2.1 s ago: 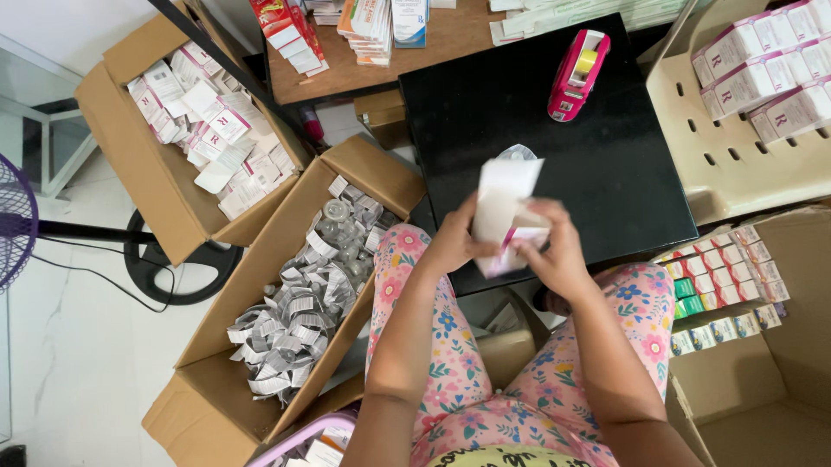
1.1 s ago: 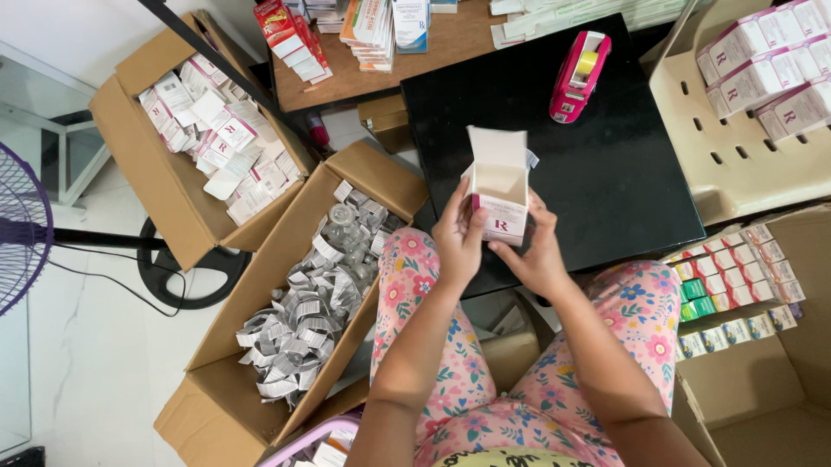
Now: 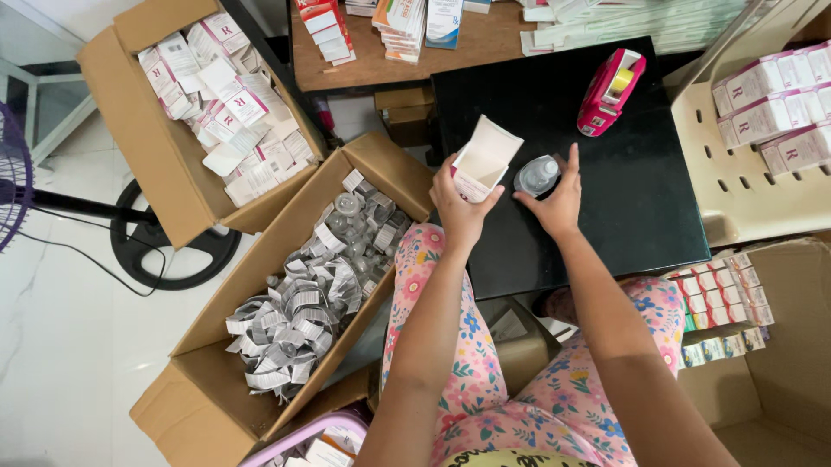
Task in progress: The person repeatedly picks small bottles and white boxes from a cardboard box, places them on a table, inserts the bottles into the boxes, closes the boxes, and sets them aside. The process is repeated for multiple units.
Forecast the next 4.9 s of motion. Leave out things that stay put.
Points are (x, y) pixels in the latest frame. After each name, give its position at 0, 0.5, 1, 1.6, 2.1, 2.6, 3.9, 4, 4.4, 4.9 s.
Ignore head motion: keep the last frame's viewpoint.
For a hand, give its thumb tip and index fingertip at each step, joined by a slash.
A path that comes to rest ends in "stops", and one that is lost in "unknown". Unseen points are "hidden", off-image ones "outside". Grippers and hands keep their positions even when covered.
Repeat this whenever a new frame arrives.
white and pink medicine box: (480, 166) (519, 183) (518, 229) (515, 234) (517, 234) (525, 226) (554, 223) (554, 224) (569, 230) (572, 236)
small clear plastic bottle: (536, 176) (560, 216) (545, 240) (543, 241) (545, 238) (553, 235) (551, 223) (553, 225) (555, 231) (560, 236)
left hand: (502, 189)/(455, 155) (513, 220)/(499, 168) (515, 258)/(529, 204) (516, 266)/(531, 210) (518, 262)/(530, 207) (520, 250)/(535, 207) (550, 256)/(529, 192) (551, 256)/(536, 199) (552, 261)/(550, 208) (557, 268)/(557, 210)
right hand: (517, 198)/(575, 148) (536, 238)/(568, 193) (545, 254)/(549, 215) (538, 267)/(541, 216) (535, 263)/(546, 216) (538, 254)/(558, 218) (586, 212)/(586, 212) (586, 213)/(587, 209) (591, 240)/(594, 230) (549, 275)/(564, 255)

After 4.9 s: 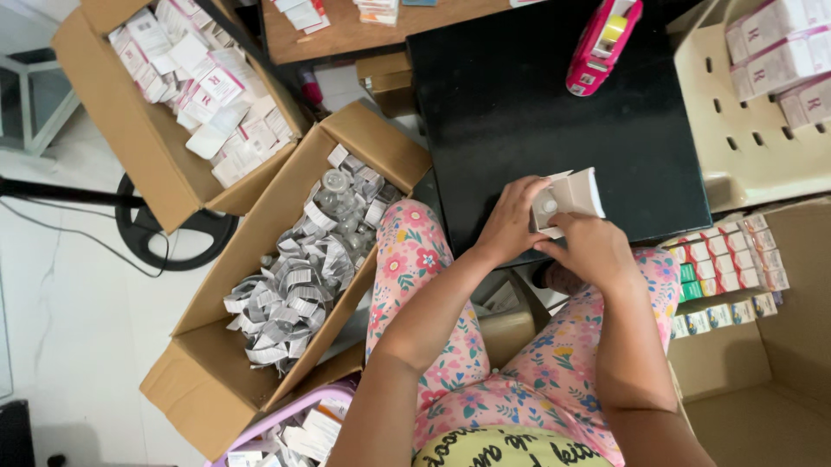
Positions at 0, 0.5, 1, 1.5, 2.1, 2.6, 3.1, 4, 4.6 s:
white and pink medicine box: (561, 204) (559, 200) (544, 206) (556, 201) (805, 109) stops
left hand: (548, 238)/(546, 177) (548, 216)/(541, 190) (550, 234)/(532, 178) (550, 228)/(533, 179) (567, 218)/(552, 173) (570, 206)/(559, 166) (284, 245)/(282, 225) (349, 177)/(344, 163) (340, 216)/(348, 205)
right hand: (537, 245)/(553, 224) (564, 225)/(577, 207) (540, 210)/(548, 196) (531, 228)/(548, 200) (776, 125)/outside (737, 118)/(819, 113) (327, 200)/(334, 175) (342, 199)/(345, 188) (344, 199)/(353, 192)

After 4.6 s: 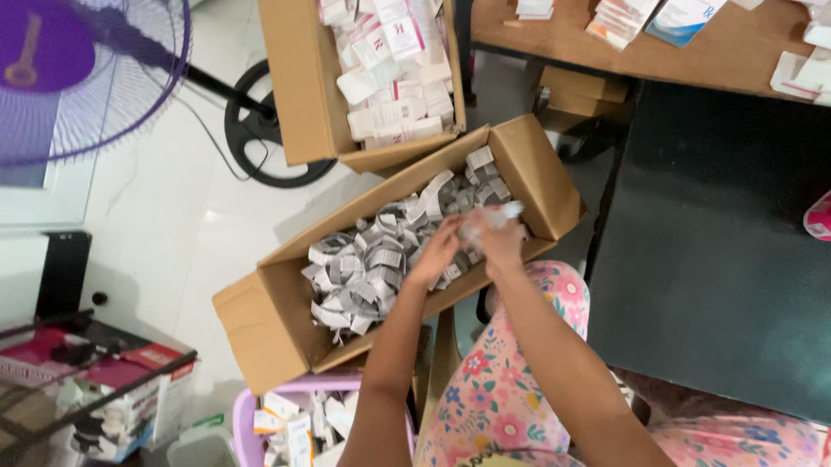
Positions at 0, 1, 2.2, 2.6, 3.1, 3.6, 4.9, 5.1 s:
small clear plastic bottle: (490, 222) (506, 213) (735, 301) (746, 304) (766, 305) stops
small clear plastic bottle: hidden (428, 206) (700, 290) (708, 291) (705, 284) stops
left hand: (458, 228)/(467, 217) (418, 210)/(408, 204) (719, 295)/(724, 280) (709, 306)/(734, 286) (579, 228)/(578, 196) (415, 106)/(404, 92) (399, 138)/(397, 117) (400, 135)/(396, 109)
right hand: (474, 215)/(482, 210) (529, 205)/(526, 204) (729, 292)/(775, 306) (731, 304)/(775, 301) (589, 256)/(619, 244) (449, 223)/(458, 196) (477, 204)/(487, 197) (479, 202)/(490, 197)

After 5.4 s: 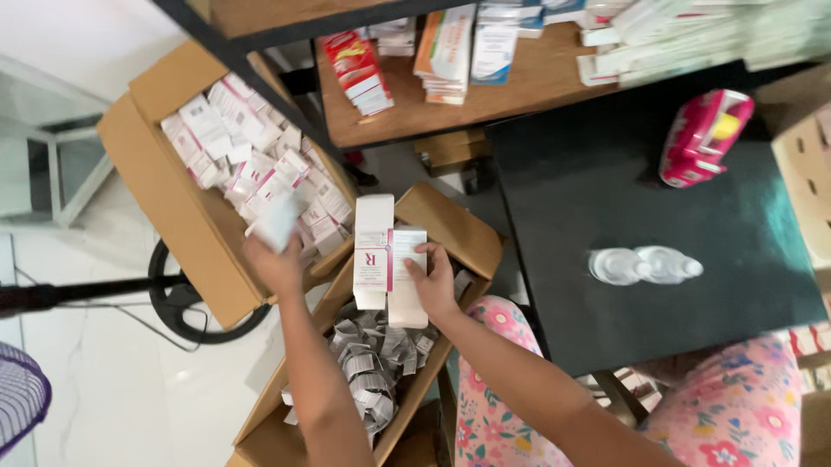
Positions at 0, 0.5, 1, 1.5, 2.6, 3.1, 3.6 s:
white and pink medicine box: (388, 261) outside (737, 280) (753, 287) stops
white and pink medicine box: (278, 221) (421, 284) (611, 278) (630, 292) (657, 363) (650, 367) (642, 306)
left hand: (297, 232)/(258, 231) (363, 302)/(389, 261) (584, 277)/(586, 248) (634, 323)/(589, 259) (662, 374)/(654, 309) (649, 355)/(635, 300) (540, 275)/(535, 243)
right hand: (407, 262)/(418, 253) outside (716, 281)/(741, 249) (641, 341)/(691, 290) (711, 318)/(702, 304) (713, 363)/(701, 329) (633, 328)/(663, 289)

